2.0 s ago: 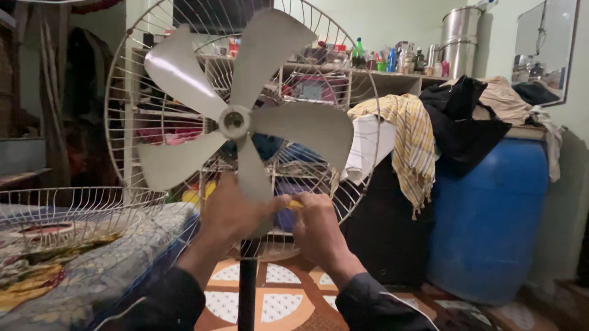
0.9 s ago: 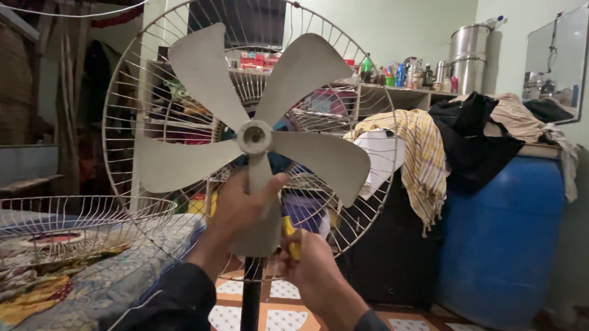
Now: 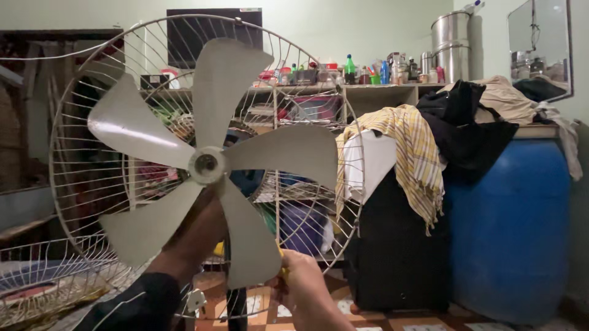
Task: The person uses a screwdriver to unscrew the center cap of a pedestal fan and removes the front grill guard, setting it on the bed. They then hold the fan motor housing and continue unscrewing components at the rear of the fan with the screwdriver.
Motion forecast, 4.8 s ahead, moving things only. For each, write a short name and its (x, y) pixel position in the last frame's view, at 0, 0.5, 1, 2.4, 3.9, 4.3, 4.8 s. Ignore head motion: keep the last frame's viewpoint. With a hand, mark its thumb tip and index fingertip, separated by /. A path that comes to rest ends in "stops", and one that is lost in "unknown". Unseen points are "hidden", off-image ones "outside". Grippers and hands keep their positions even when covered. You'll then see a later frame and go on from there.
yellow-handled screwdriver: (283, 267) (287, 235) (299, 227) stops
pedestal fan with five grey blades: (207, 165) (206, 162) (207, 153) stops
left hand: (241, 206)/(238, 190) (224, 197)/(217, 183) (219, 183)/(222, 177) (220, 182)/(208, 169) (227, 210)/(219, 185) (242, 217)/(246, 180) (239, 227)/(239, 185)
right hand: (279, 254)/(270, 261) (289, 244)/(289, 226) (295, 249)/(291, 228) stops

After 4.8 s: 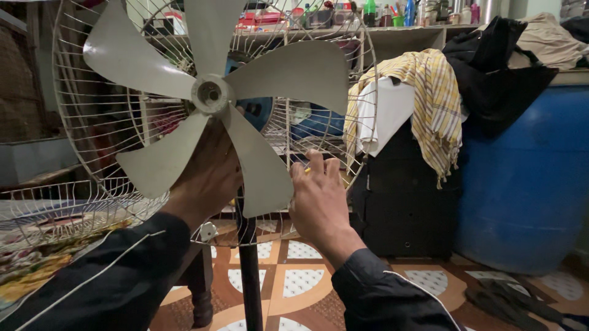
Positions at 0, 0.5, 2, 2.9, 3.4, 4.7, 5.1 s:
yellow-handled screwdriver: (307, 170) (308, 170) (289, 180) (299, 173) (298, 173) (302, 173) (303, 173)
pedestal fan with five grey blades: (211, 94) (211, 94) (207, 89) (197, 88) (196, 88) (204, 90) (205, 91)
left hand: (248, 169)/(247, 128) (236, 159)/(223, 122) (227, 143)/(214, 122) (219, 126)/(200, 115) (240, 147)/(230, 121) (242, 158)/(231, 122) (254, 166)/(256, 155)

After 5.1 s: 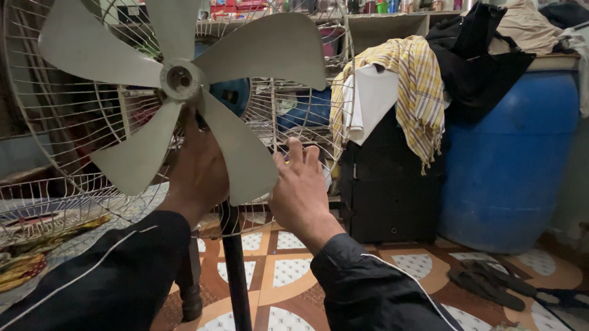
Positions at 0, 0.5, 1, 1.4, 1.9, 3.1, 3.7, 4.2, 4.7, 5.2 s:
yellow-handled screwdriver: (287, 163) (271, 173) (286, 163) (288, 162) (272, 172) hidden (271, 171) stops
left hand: (236, 157)/(238, 146) (217, 160)/(209, 117) (218, 159)/(220, 148) (227, 165)/(227, 159) (219, 159)/(198, 112) (226, 156)/(205, 111) (221, 159)/(201, 111) (223, 161)/(200, 110) (222, 159)/(209, 112) (212, 164)/(203, 113)

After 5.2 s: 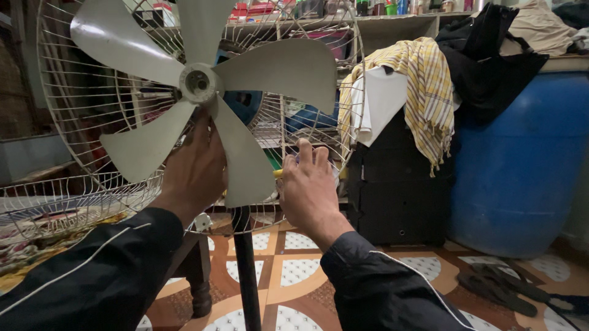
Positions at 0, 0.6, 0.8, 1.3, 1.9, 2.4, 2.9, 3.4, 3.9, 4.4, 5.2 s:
left hand: (224, 164)/(216, 115) (229, 164)/(228, 129) (238, 163)/(223, 116) (224, 159)/(216, 112) (222, 159)/(215, 123) (224, 159)/(217, 120) (221, 160)/(214, 121) (210, 160)/(211, 126) (211, 157)/(212, 120) (211, 160)/(213, 121) (221, 160)/(214, 118)

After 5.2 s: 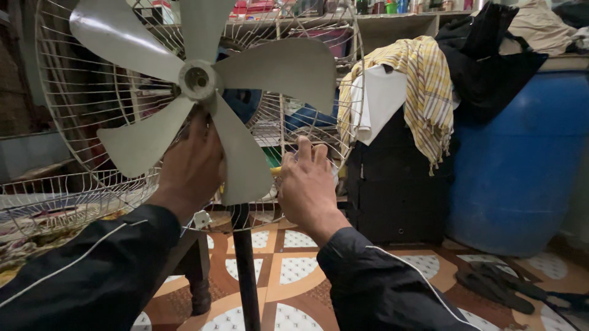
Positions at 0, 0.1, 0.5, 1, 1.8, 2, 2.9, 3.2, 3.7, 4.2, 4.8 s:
left hand: (221, 158)/(214, 116) (222, 157)/(214, 116) (216, 160)/(213, 117) (220, 157)/(208, 114) (208, 156)/(209, 115) (206, 157)/(210, 114) (224, 165)/(214, 111) (226, 163)/(217, 115) (225, 162)/(214, 116) (225, 169)/(218, 117) (223, 168)/(216, 111)

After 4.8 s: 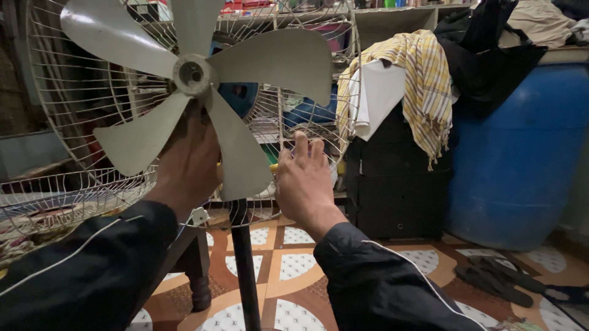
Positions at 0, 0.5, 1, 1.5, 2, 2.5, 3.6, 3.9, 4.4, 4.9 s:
left hand: (220, 165)/(213, 108) (227, 157)/(212, 107) (221, 165)/(213, 109) (229, 161)/(212, 114) (230, 153)/(207, 116) (214, 133)/(205, 123) (230, 146)/(213, 127) (223, 138)/(206, 112) (235, 143)/(205, 98) (232, 147)/(203, 98)
right hand: (289, 175)/(291, 163) (287, 174)/(290, 163) (288, 175)/(291, 162) (289, 175)/(292, 164) (289, 176)/(291, 160) (286, 176)/(288, 163) (289, 184)/(285, 155) (290, 184)/(284, 156) (288, 180)/(284, 152) (294, 184)/(288, 158)

